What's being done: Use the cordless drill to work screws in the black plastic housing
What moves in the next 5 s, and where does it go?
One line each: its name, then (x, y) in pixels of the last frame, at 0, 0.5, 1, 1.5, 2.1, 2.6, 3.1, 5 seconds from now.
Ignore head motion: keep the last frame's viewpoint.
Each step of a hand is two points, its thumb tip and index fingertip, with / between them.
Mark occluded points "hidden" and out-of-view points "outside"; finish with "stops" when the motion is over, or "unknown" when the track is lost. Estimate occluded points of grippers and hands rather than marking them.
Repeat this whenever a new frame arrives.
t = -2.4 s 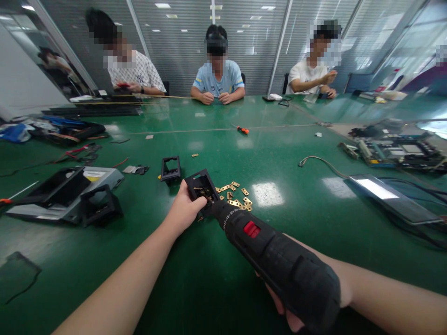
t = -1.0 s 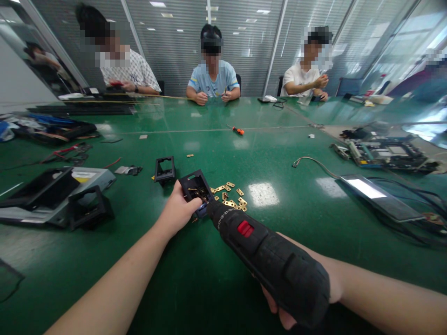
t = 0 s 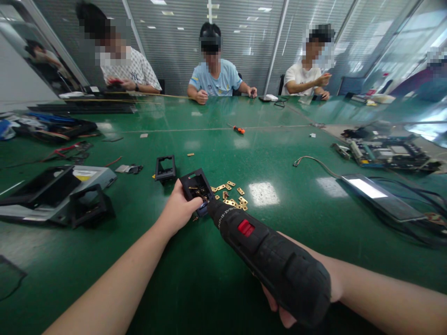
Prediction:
black cordless drill: (270, 259) (270, 257) (272, 257) (273, 257) (272, 258) (271, 260) (265, 257) (257, 237)
right hand: outside/(252, 282) outside/(255, 285) outside/(255, 290) outside/(251, 286) outside/(242, 274) outside/(249, 288) outside/(281, 311) (244, 268)/(228, 253)

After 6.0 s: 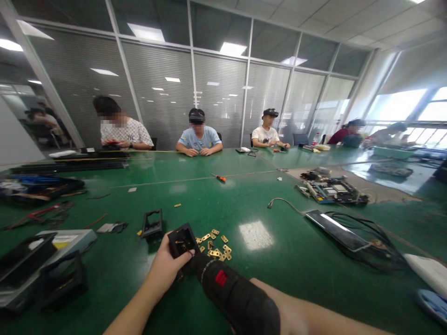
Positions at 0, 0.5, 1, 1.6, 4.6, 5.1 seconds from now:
black cordless drill: (236, 298) (256, 279) (257, 278) (263, 290) (255, 303) (251, 302)
right hand: outside/(246, 327) outside/(241, 322) outside/(241, 319) outside/(244, 328) outside outside

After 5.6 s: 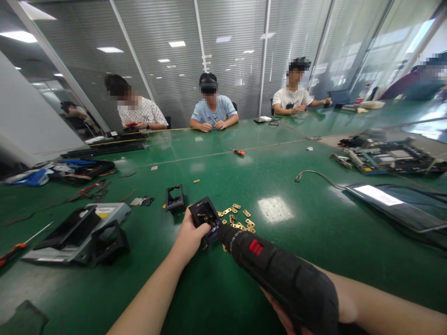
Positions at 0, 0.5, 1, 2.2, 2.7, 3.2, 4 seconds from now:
black cordless drill: (281, 274) (280, 278) (279, 282) hidden hidden (293, 271) (291, 274)
left hand: (210, 224)/(204, 209) (211, 226)/(203, 208) (216, 224)/(202, 209) (205, 215)/(204, 209) (210, 220)/(205, 208) (218, 230)/(205, 210) (215, 229)/(206, 208)
right hand: outside/(273, 315) outside/(275, 317) outside/(280, 323) unknown

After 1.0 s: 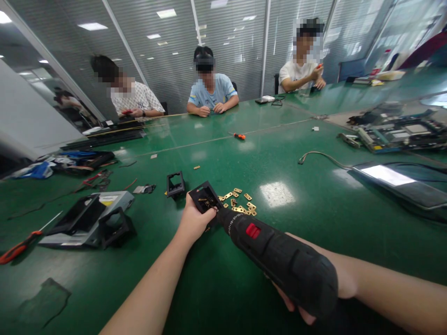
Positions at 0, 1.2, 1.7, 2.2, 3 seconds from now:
black cordless drill: (278, 259) hidden hidden (293, 248) (291, 251)
left hand: (216, 208)/(203, 195) (205, 200)/(205, 194) (210, 204)/(205, 193) (219, 213)/(205, 195) (215, 212)/(206, 193)

